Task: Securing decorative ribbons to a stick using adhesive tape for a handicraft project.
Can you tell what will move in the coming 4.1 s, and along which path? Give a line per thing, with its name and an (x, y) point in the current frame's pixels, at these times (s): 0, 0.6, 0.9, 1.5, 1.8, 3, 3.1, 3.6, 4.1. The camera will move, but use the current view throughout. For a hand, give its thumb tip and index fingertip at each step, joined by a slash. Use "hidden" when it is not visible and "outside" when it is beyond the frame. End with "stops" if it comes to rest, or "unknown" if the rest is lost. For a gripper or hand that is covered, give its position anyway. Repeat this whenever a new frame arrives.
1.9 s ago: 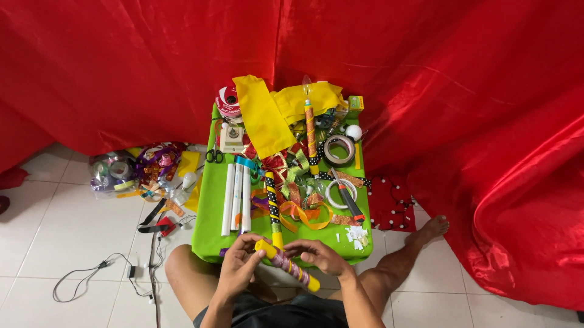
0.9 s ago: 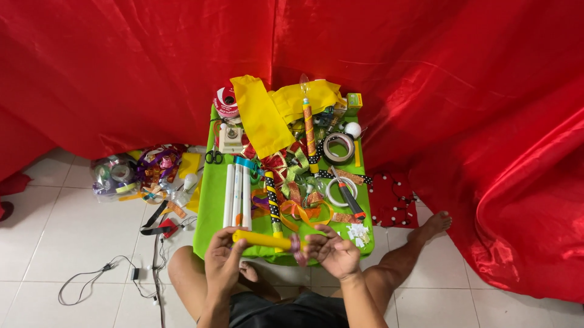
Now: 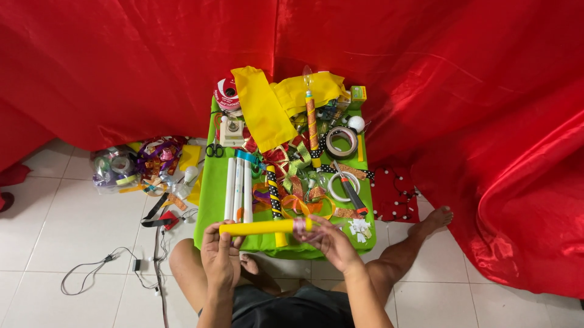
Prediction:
plain yellow stick: (265, 227) (277, 241) (266, 222) (269, 229) (272, 226) (247, 226) (249, 227) (274, 232) (276, 242)
pink glitter ribbon: (303, 229) (310, 233) (308, 229) (321, 225) (322, 226) (311, 223) (309, 228) (313, 218) (313, 218)
left hand: (224, 235)/(222, 225) (245, 238)/(242, 226) (237, 234)/(230, 229) (227, 228)/(236, 227) (230, 229)/(239, 229) (205, 225)/(209, 222) (209, 228)/(211, 224) (235, 241)/(224, 228) (231, 253)/(221, 241)
right hand: (323, 227)/(309, 217) (339, 217)/(308, 218) (318, 237)/(314, 224) (330, 232)/(329, 227) (333, 232)/(332, 228) (314, 229)/(311, 211) (309, 236)/(310, 225) (324, 238)/(312, 227) (327, 251)/(318, 233)

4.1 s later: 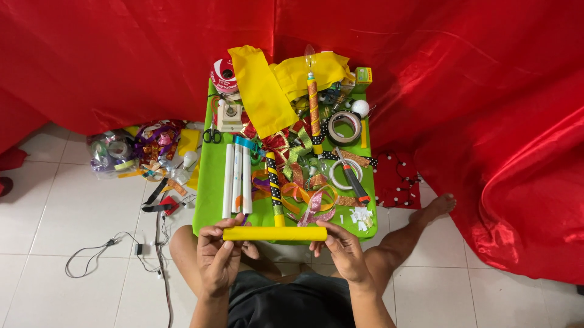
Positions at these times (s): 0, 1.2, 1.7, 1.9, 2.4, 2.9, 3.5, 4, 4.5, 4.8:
plain yellow stick: (275, 233) (271, 256) (276, 263) (276, 262) (282, 248) (212, 203) stops
pink glitter ribbon: (315, 209) (315, 209) (315, 209) (315, 209) (315, 209) (315, 209) (315, 209) (307, 204) (301, 200) (304, 200)
left hand: (229, 244)/(218, 232) (254, 230)/(261, 230) (262, 233)/(261, 250) (268, 235)/(268, 250) (289, 241)/(288, 229) (210, 212)/(198, 192) (264, 222)/(273, 220) (271, 212)/(278, 212) (290, 210)/(290, 207) (299, 213)/(294, 208)
right hand: (327, 241)/(318, 223) (296, 289)/(292, 268) (286, 293)/(282, 282) (278, 290)/(279, 283) (280, 277)/(285, 264) (302, 258)/(299, 245) (317, 219)/(317, 213) (310, 215)/(317, 207) (310, 208)/(308, 207) (314, 208)/(314, 207)

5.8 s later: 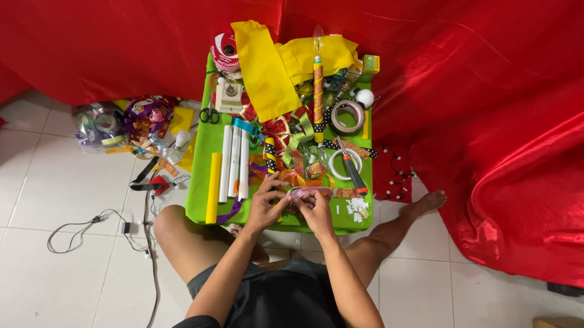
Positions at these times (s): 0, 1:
left hand: (292, 198)/(290, 200) (280, 187)/(284, 189)
right hand: (293, 199)/(301, 198) (308, 198)/(311, 196)

